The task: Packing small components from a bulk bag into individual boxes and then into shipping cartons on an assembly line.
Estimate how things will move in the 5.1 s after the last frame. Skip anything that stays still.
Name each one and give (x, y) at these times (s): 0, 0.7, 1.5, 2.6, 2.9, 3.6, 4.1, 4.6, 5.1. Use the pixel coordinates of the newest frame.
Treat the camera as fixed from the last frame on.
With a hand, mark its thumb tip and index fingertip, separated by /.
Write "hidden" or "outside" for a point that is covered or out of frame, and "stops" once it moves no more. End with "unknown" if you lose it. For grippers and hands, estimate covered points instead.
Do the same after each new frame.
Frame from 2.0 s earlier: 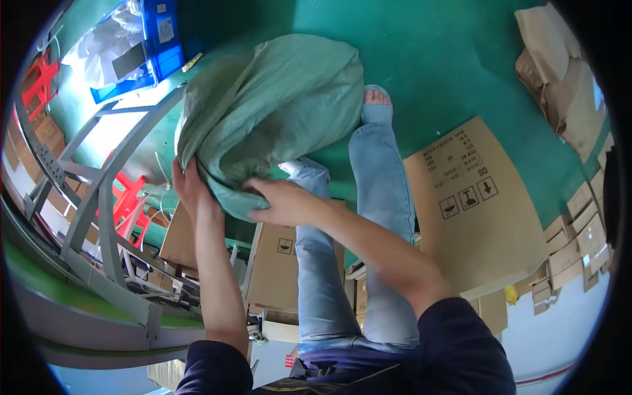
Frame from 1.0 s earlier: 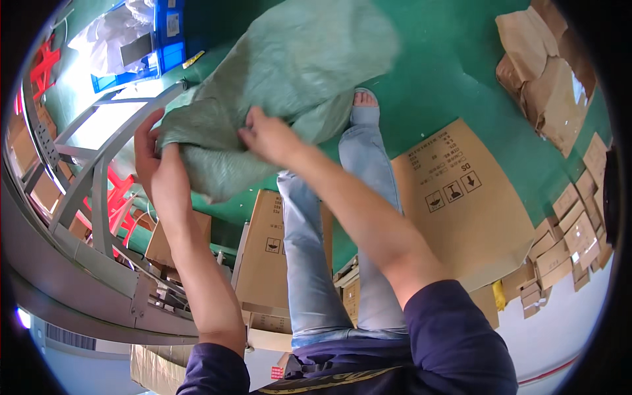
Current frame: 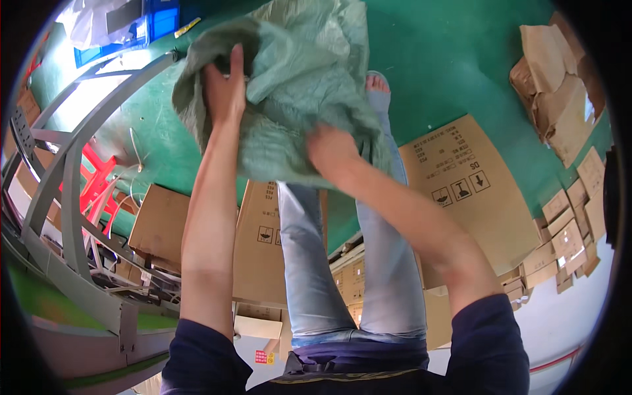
green woven sack: (286, 99) (292, 77) (280, 76) (293, 92) (276, 74) stops
bunch of bagged white cables: hidden hidden hidden (289, 78) (293, 68) (277, 89) (286, 84) (288, 92) (271, 116)
left hand: (236, 49)/(215, 46) (260, 99)/(241, 85) (217, 103)/(212, 94) (272, 72)/(251, 66) (270, 55)/(248, 55) (263, 80)/(250, 80) (267, 90)/(248, 71) (252, 78)/(240, 74) (245, 98)/(244, 102)
right hand: (318, 153)/(318, 149) (295, 86)/(298, 79) (269, 59)/(277, 32) (296, 69)/(303, 35) (290, 56)/(294, 26) (290, 101)/(298, 78) (290, 91)/(305, 72) (300, 89)/(313, 65) (305, 92)/(312, 87)

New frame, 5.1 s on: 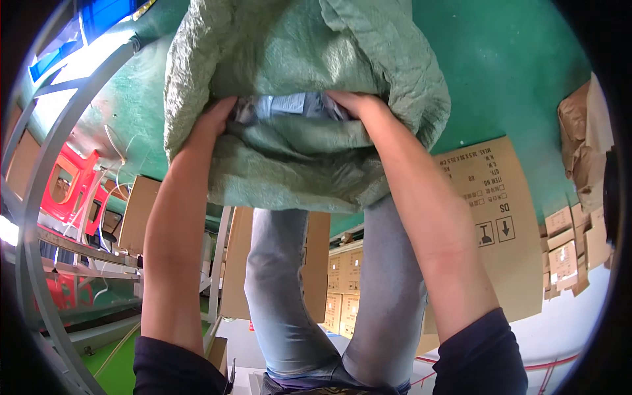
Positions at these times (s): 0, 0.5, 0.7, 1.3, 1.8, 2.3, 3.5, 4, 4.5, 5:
bunch of bagged white cables: (286, 107) (296, 121) (292, 134) (328, 222) hidden outside hidden hidden hidden hidden
left hand: (253, 80)/(253, 81) (275, 84)/(293, 85) (272, 88)/(297, 91) (253, 162)/(285, 123) unknown
right hand: (336, 82)/(345, 73) (287, 99)/(292, 96) (272, 120)/(281, 99) (291, 302)/(318, 164) unknown

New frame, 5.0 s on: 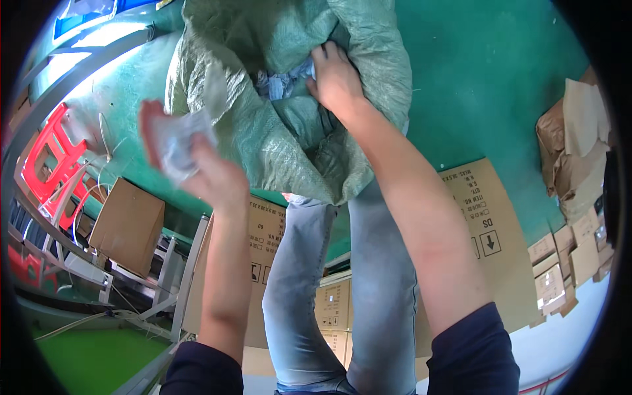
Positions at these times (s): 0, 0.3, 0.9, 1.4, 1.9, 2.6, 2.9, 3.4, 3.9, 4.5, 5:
bunch of bagged white cables: hidden hidden (244, 91) (287, 82) (278, 117) (269, 151) (269, 162) (252, 199) hidden hidden (145, 394)
left hand: (195, 131)/(147, 113) (306, 104)/(318, 86) (202, 101)/(199, 100) (257, 77)/(258, 64) (228, 110)/(218, 105) (260, 139)/(266, 129) (254, 142)/(266, 133) (230, 188)/(246, 158) unknown
right hand: (311, 79)/(316, 55) (338, 114)/(333, 90) (272, 71)/(281, 51) (304, 96)/(280, 80) (300, 117)/(320, 86) (261, 145)/(288, 122) (262, 150)/(282, 120) (261, 211)/(276, 148) unknown

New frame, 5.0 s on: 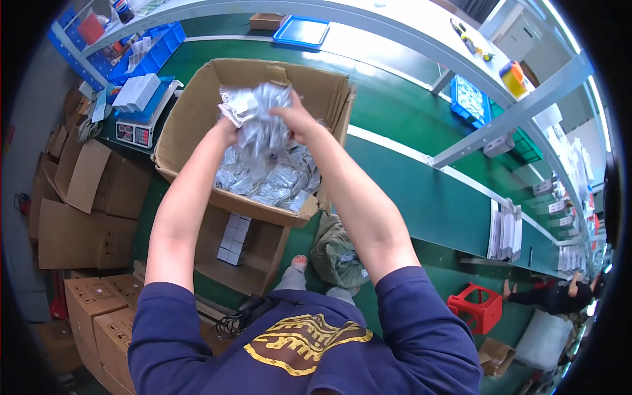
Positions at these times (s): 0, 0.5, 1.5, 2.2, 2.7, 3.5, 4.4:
bunch of bagged white cables: hidden hidden hidden (347, 261) (336, 247) (335, 252) (330, 245)
left hand: (248, 109)/(250, 104) (276, 145)/(273, 140) (349, 228)/(344, 232) (335, 256)/(339, 253) (340, 230)/(342, 226) (337, 234)/(337, 227) (322, 226)/(316, 228)
right hand: (265, 108)/(282, 89) (449, 204)/(451, 194) (365, 255)/(371, 255) (351, 255)/(354, 253) (336, 259)/(348, 260) (345, 252)/(350, 256) (340, 254)/(349, 256)

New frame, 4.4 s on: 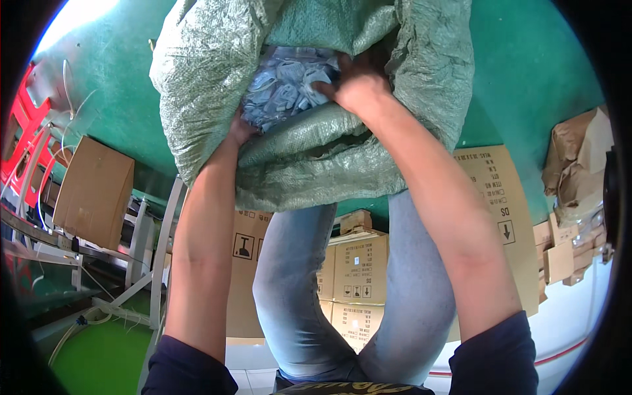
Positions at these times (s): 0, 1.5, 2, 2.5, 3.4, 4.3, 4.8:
bunch of bagged white cables: (289, 87) (346, 134) hidden hidden hidden hidden hidden
bunch of bagged white cables: hidden hidden hidden hidden hidden (315, 61) (293, 58)
left hand: (238, 95)/(250, 91) (296, 129)/(327, 107) unknown
right hand: (317, 83)/(340, 46) (350, 212)/(395, 112) unknown

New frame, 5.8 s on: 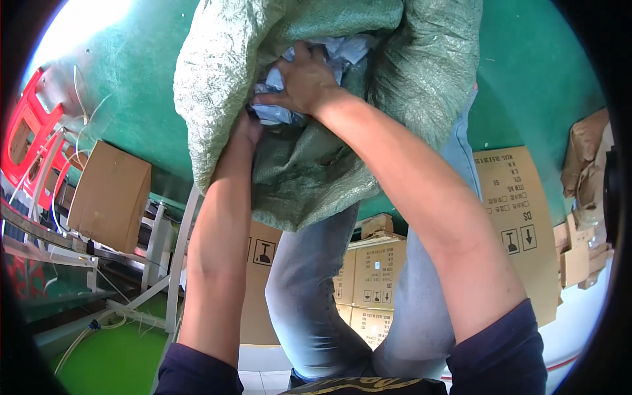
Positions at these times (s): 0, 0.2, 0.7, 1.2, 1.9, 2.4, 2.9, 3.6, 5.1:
bunch of bagged white cables: (286, 87) (277, 95) (304, 110) (300, 354) hidden outside hidden hidden hidden
left hand: (241, 89)/(256, 83) (230, 91)/(252, 82) (282, 76)/(278, 67) (284, 382)/(249, 313) unknown
right hand: (259, 99)/(274, 58) (247, 112)/(262, 57) (292, 126)/(313, 67) (320, 389)/(369, 362) unknown

